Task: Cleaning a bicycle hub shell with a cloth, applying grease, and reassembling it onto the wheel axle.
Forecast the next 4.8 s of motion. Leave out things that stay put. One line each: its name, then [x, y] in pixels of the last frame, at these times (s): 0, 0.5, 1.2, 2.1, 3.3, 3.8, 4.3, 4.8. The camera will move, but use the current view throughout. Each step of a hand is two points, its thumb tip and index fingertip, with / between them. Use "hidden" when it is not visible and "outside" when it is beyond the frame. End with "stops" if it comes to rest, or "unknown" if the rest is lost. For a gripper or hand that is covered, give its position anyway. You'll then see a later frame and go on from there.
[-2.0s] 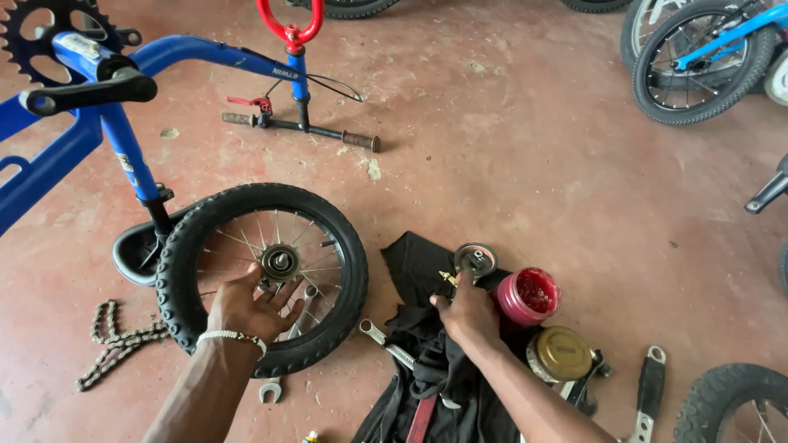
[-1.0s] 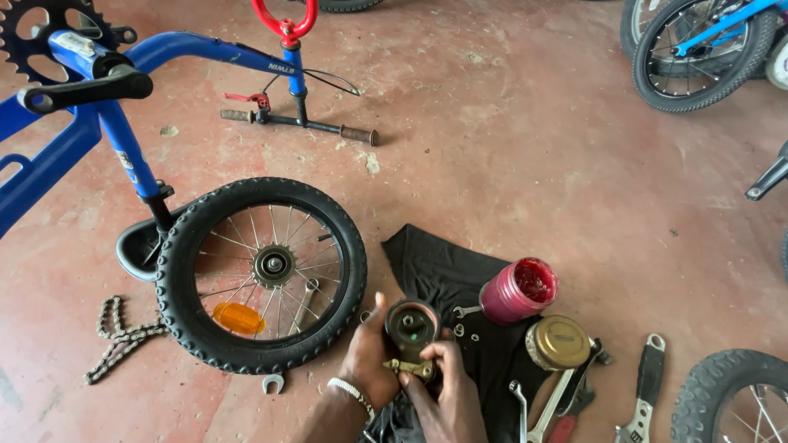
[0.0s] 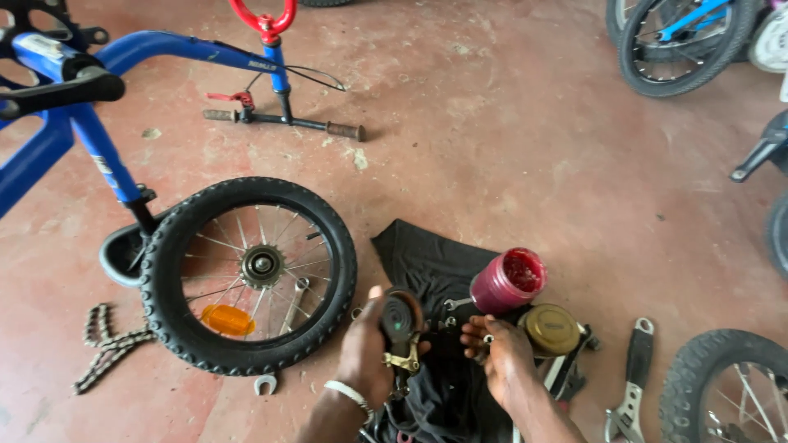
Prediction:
round black hub shell with brass lever: [401, 324] [376, 320] [401, 282] [418, 329] [380, 233] [369, 198] [326, 171] [280, 168]
black cleaning rag: [433, 394] [415, 404] [626, 428] hidden hidden hidden hidden hidden
left hand: [371, 292]/[407, 299] [329, 300]/[380, 297] [343, 215]/[427, 250] [350, 214]/[456, 254] [212, 122]/[438, 172] [240, 126]/[381, 160] [166, 22]/[342, 143] outside/[323, 88]
right hand: [490, 319]/[477, 320] [427, 354]/[428, 333] [529, 305]/[527, 285] [536, 382]/[440, 303] unknown

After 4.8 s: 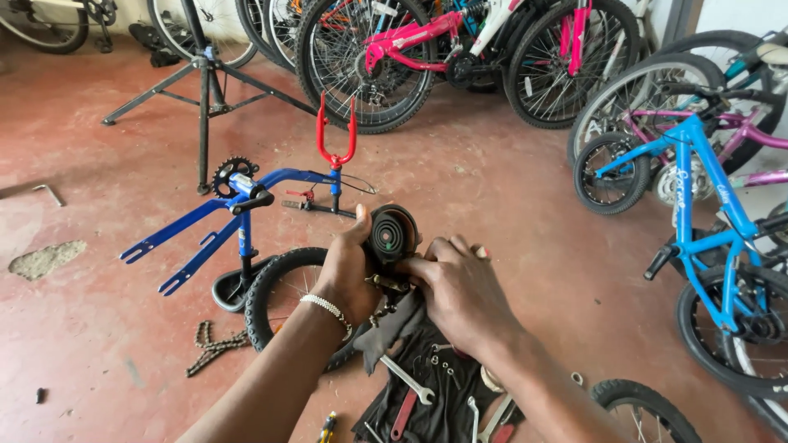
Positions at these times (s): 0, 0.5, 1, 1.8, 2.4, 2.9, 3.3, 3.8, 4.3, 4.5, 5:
round black hub shell with brass lever: [390, 239] [395, 234] [404, 243] [432, 266] [406, 240] [410, 241] [398, 241] [393, 243] [395, 235] [427, 252] [408, 245]
black cleaning rag: [394, 330] [447, 305] [469, 327] [447, 319] [446, 301] [464, 299] [450, 305] [436, 274] [469, 308] [485, 311] [475, 311]
left hand: [363, 200]/[401, 220] [360, 202]/[402, 208] [372, 211]/[411, 224] [415, 233]/[436, 248] [411, 217]/[422, 235] [445, 249]/[429, 245] [431, 234]/[415, 242] [424, 243]/[403, 243] [418, 244]/[406, 237] [462, 267]/[439, 262] [449, 267]/[429, 249]
right hand: [414, 273]/[408, 284] [448, 247]/[434, 242] [439, 252]/[445, 246] [452, 270]/[454, 269] [454, 231]/[455, 217] [452, 243]/[458, 232] [453, 242]/[455, 233] [459, 257]/[463, 253] [494, 237]/[499, 246] [481, 233]/[492, 254] [497, 222]/[484, 258]

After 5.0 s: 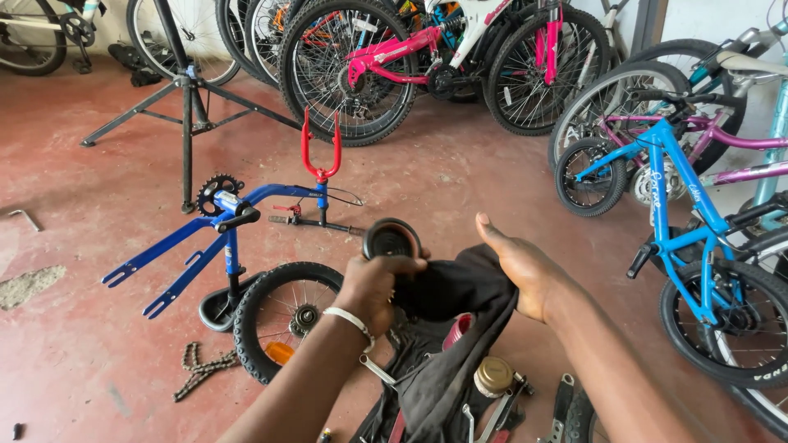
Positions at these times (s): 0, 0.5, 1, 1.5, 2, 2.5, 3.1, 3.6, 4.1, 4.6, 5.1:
round black hub shell with brass lever: [392, 245] [342, 219] [301, 219] [325, 233] [405, 260] [381, 272] [383, 279] [392, 255] [394, 247] [372, 243] [388, 239]
black cleaning rag: [462, 308] [445, 283] [450, 292] [471, 275] [468, 281] [412, 242] [402, 256] [457, 318] [426, 364] [435, 368] [409, 341]
left hand: [433, 266]/[414, 249] [371, 214]/[371, 209] [324, 206]/[327, 201] [352, 242]/[328, 242] [370, 210]/[422, 247] [370, 231]/[406, 242] [370, 233]/[408, 251] [366, 225]/[403, 239] [360, 224]/[398, 205] [340, 213]/[368, 199] [350, 211]/[362, 212]
right hand: [480, 218]/[469, 255] [463, 244]/[464, 257] [461, 275]/[460, 287] [495, 226]/[480, 228] [470, 224]/[457, 222] [385, 287]/[388, 275] [397, 286]/[396, 277] [454, 257]/[466, 286] [371, 281]/[413, 300] [399, 300]/[417, 285] [417, 289]/[434, 282]

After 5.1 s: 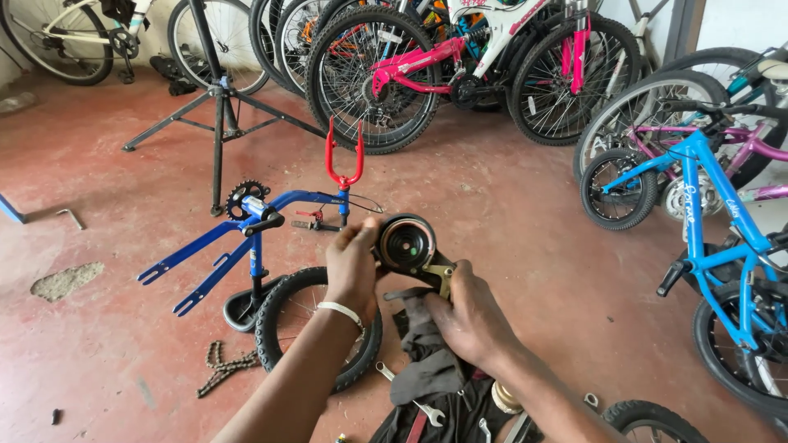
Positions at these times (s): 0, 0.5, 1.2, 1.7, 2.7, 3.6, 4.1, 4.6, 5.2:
black cleaning rag: [427, 351] [438, 358] [439, 363] [449, 379] [438, 366] [440, 382] stops
left hand: [370, 220]/[382, 221] [397, 254]/[384, 228] [395, 258]/[391, 249] [384, 262]/[397, 224] [397, 248]/[400, 232] [419, 258]/[409, 271] [420, 268]/[412, 272] [417, 261]/[413, 267] [425, 270]/[421, 265]
right hand: [435, 298]/[453, 291] [428, 301]/[453, 294] [435, 302]/[455, 300] [415, 296]/[454, 296] [430, 301]/[449, 292] [435, 299]/[456, 301] [433, 305]/[452, 301] stops

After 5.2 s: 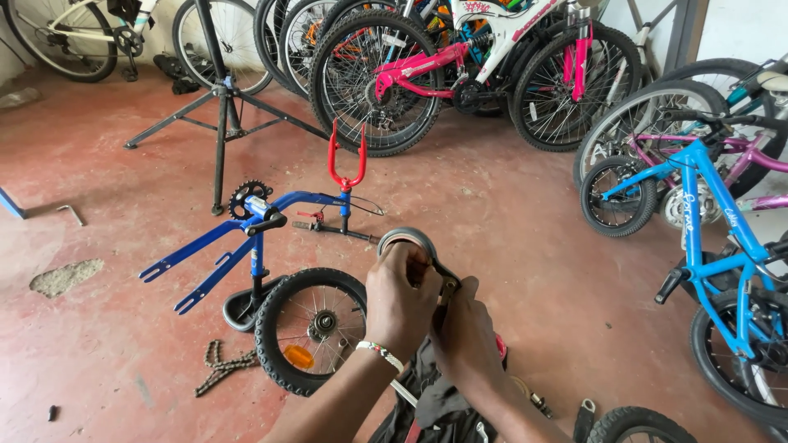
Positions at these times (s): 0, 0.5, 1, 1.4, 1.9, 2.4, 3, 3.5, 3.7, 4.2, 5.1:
round black hub shell with brass lever: [411, 250] [425, 242] [408, 252] [410, 256] [408, 257] [407, 250] [424, 242] [388, 238] [370, 219] [415, 216] [440, 214]
black cleaning rag: [437, 394] [430, 387] [426, 377] [431, 383] [439, 384] [437, 374] [444, 385] [435, 359] [448, 367] [454, 294] [461, 309]
left hand: [427, 275]/[423, 270] [434, 256]/[410, 215] [384, 248]/[380, 234] [384, 257]/[384, 241] [385, 254]/[379, 244] [409, 251]/[403, 236] [454, 281]/[451, 273] [406, 242]/[402, 238] [386, 233]/[380, 223] [401, 235]/[426, 243] [424, 229]/[431, 251]
right hand: [431, 312]/[455, 304] [441, 301]/[458, 299] [432, 305]/[448, 301] [434, 309]/[452, 304] [433, 306]/[449, 303] [436, 303]/[452, 302] [441, 294]/[462, 298] [426, 284]/[444, 291] [420, 312]/[427, 326] [469, 240]/[449, 254] [480, 238]/[477, 238]

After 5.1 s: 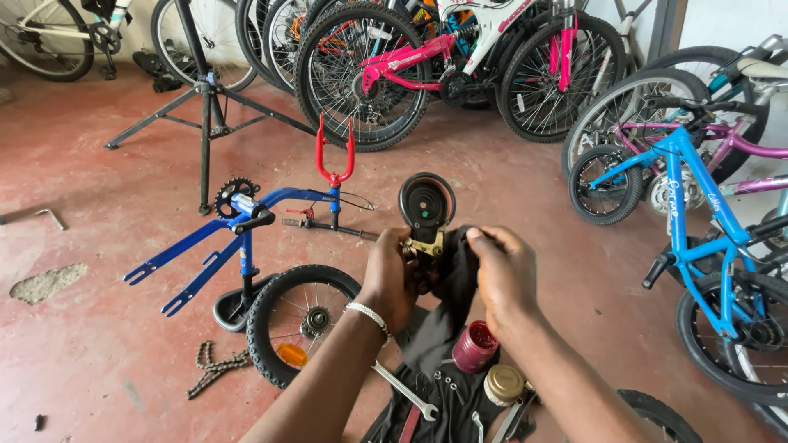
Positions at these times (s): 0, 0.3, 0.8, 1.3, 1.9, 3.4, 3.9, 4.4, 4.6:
round black hub shell with brass lever: [426, 208] [453, 231] [430, 235] [428, 243] [425, 247] [425, 248] [423, 246] [416, 249] [414, 251]
black cleaning rag: [448, 302] [455, 303] [454, 303] [482, 303] [434, 296] [434, 318] [428, 322] [415, 319] [412, 316]
left hand: [410, 223]/[417, 244] [431, 222]/[429, 253] [404, 238]/[401, 254] [380, 250]/[401, 242] [386, 246]/[406, 244] [397, 245]/[415, 257] [388, 242]/[408, 253] [387, 242]/[408, 250] [381, 241]/[401, 248]
right hand: [465, 231]/[463, 231] [454, 256]/[452, 245] [444, 236]/[440, 227] [457, 255]/[459, 246] [439, 267]/[429, 267] [438, 274]/[450, 261] [427, 286]/[433, 260] [425, 273]/[429, 258] [420, 274]/[435, 259]

